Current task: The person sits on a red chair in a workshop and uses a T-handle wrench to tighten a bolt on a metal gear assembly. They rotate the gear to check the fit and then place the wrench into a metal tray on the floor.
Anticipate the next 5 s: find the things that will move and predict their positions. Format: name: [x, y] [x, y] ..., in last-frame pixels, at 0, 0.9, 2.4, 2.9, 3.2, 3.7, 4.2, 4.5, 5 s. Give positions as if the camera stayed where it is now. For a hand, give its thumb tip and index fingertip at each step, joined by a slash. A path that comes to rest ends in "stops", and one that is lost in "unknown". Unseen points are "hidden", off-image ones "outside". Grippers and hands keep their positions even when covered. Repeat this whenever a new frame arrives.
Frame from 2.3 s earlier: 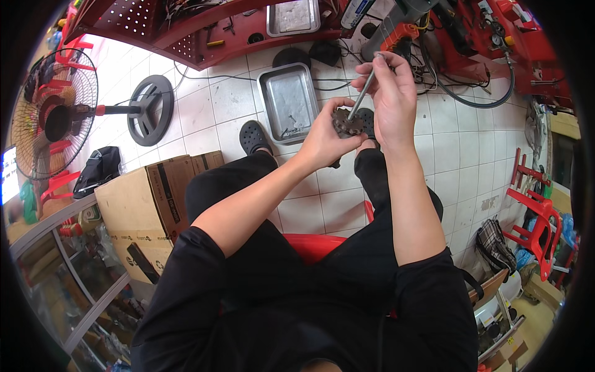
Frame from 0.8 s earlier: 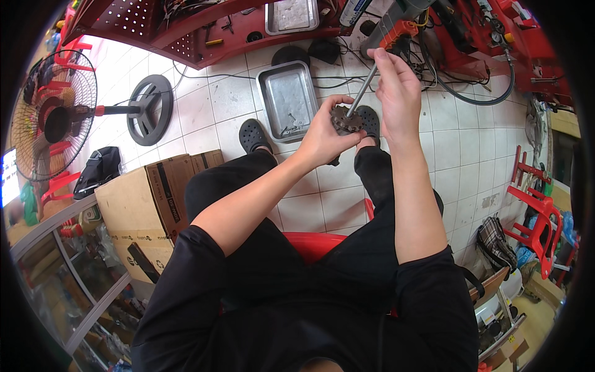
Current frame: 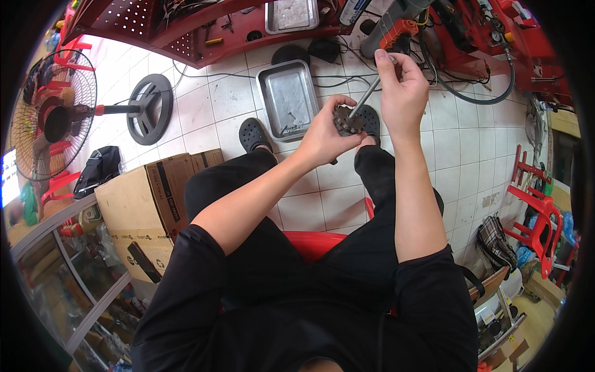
metal gear assembly: [348, 121] [346, 120] [346, 119] [346, 120] [349, 139] [351, 142] [350, 132] stops
left hand: [364, 137]/[351, 107] [365, 136]/[352, 105] [364, 135]/[350, 104] [363, 135]/[352, 106] [365, 142]/[369, 123] [368, 149]/[368, 123] [370, 147]/[361, 115] stops
right hand: [381, 52]/[379, 58] [383, 54]/[382, 47] [380, 53]/[376, 47] [381, 52]/[371, 46] [377, 54]/[370, 51] stops

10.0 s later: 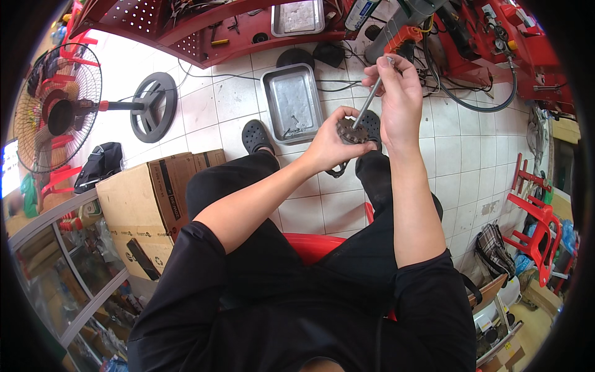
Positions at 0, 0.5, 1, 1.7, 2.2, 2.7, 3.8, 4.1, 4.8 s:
left hand: [373, 149]/[358, 119] [374, 149]/[359, 119] [374, 149]/[358, 118] [373, 149]/[358, 118] [374, 149]/[358, 118] [374, 150]/[360, 119] [374, 148]/[356, 117] [367, 147]/[363, 130] [370, 147]/[347, 116]
right hand: [390, 59]/[379, 55] [390, 60]/[379, 57] [389, 59]/[379, 57] [392, 59]/[382, 58] [393, 60]/[382, 57] [390, 59]/[384, 57] [394, 58]/[378, 54] [377, 60]/[368, 53] [391, 61]/[371, 73]

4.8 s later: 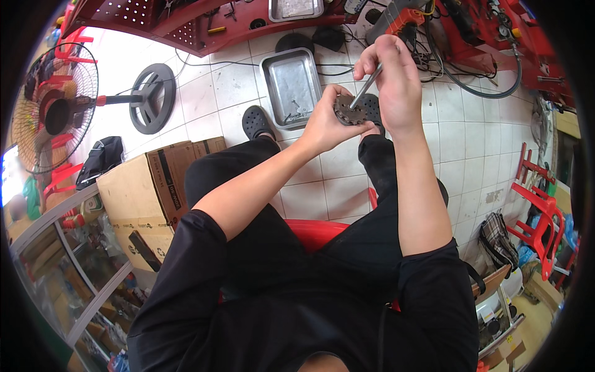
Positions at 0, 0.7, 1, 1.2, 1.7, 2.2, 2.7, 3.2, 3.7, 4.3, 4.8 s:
metal gear assembly: [351, 111] [355, 83] [360, 97] [360, 90] [354, 99] [349, 112] [349, 105] [356, 101] [362, 99] [350, 100] [363, 102]
long steel bolt-like wrench: [369, 83] [381, 73] [381, 79] [382, 78] [360, 91] [346, 109] [367, 97] [383, 92] [377, 92] [368, 94] [393, 91]
left hand: [372, 129]/[348, 98] [341, 86]/[331, 78] [346, 97]/[346, 89] [357, 107]/[348, 85] [373, 133]/[352, 81] [377, 141]/[343, 68] [363, 123]/[330, 51] [339, 85]/[334, 71] [381, 146]/[351, 79] [350, 99]/[322, 47] [373, 137]/[364, 86]
right hand: [392, 39]/[371, 52] [384, 47]/[373, 59] [396, 46]/[383, 60] [405, 46]/[389, 61] [393, 51]/[388, 77] [366, 66]/[373, 95] [397, 53]/[399, 86] [430, 50]/[422, 81] [425, 53]/[413, 84] [403, 56]/[399, 89] [448, 50]/[437, 83]

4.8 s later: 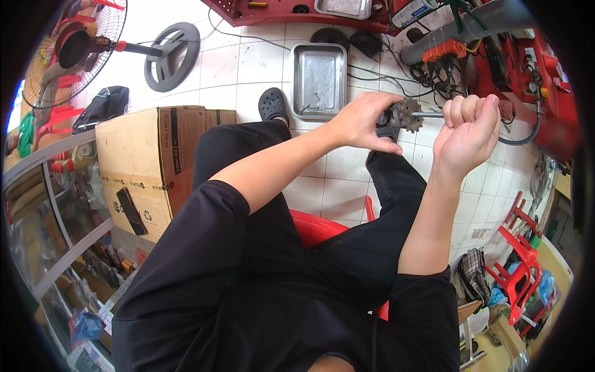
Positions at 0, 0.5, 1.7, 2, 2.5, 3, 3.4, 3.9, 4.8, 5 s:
metal gear assembly: [403, 115] [395, 144] [391, 137] [390, 138] [391, 137] [391, 137] [390, 133] [387, 124] [408, 120] [398, 122]
long steel bolt-like wrench: [437, 115] [434, 120] [438, 107] [435, 102] [436, 99] [434, 103] [436, 100] [432, 96] [433, 115] [421, 117]
left hand: [398, 149]/[402, 100] [392, 161]/[397, 152] [390, 136]/[400, 149] [391, 134]/[402, 147] [394, 133]/[405, 146] [394, 134]/[400, 146] [402, 143]/[398, 136] [406, 147]/[395, 127] [399, 165]/[396, 100] [400, 165]/[386, 88]
right hand: [495, 97]/[477, 121] [479, 78]/[474, 100] [471, 78]/[466, 86] [464, 76]/[456, 75] [465, 79]/[459, 74] [460, 78]/[457, 76] [472, 77]/[468, 71] [473, 73]/[455, 70] [481, 90]/[463, 91] [470, 90]/[450, 92]

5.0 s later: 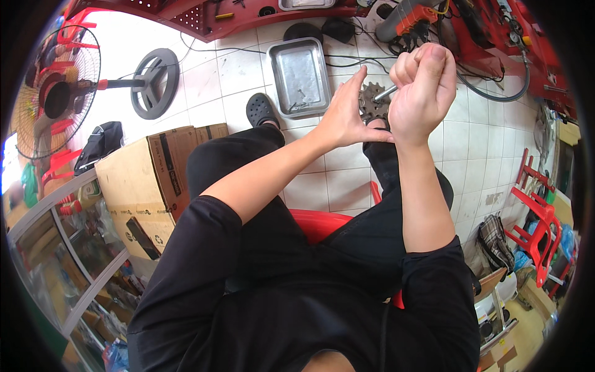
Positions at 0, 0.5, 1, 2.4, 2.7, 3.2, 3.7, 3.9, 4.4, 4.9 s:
metal gear assembly: [374, 101] [376, 100] [386, 99] [381, 102] [380, 106] [379, 128] stops
long steel bolt-like wrench: [390, 90] [395, 90] [413, 88] [414, 88] [413, 87] [420, 78] stops
left hand: [389, 144]/[360, 70] [360, 95]/[334, 36] [361, 89]/[363, 67] [359, 81]/[357, 57] [390, 141]/[381, 100] [382, 130]/[396, 132] [385, 124]/[388, 131] [385, 123]/[393, 130] stops
right hand: [436, 48]/[416, 56] [434, 46]/[413, 51] [466, 48]/[446, 62] [472, 46]/[451, 63] [472, 44]/[453, 54] [452, 44]/[438, 44] [450, 43]/[436, 40] [449, 42]/[435, 39] [451, 42]/[439, 42] [455, 44]/[439, 41]

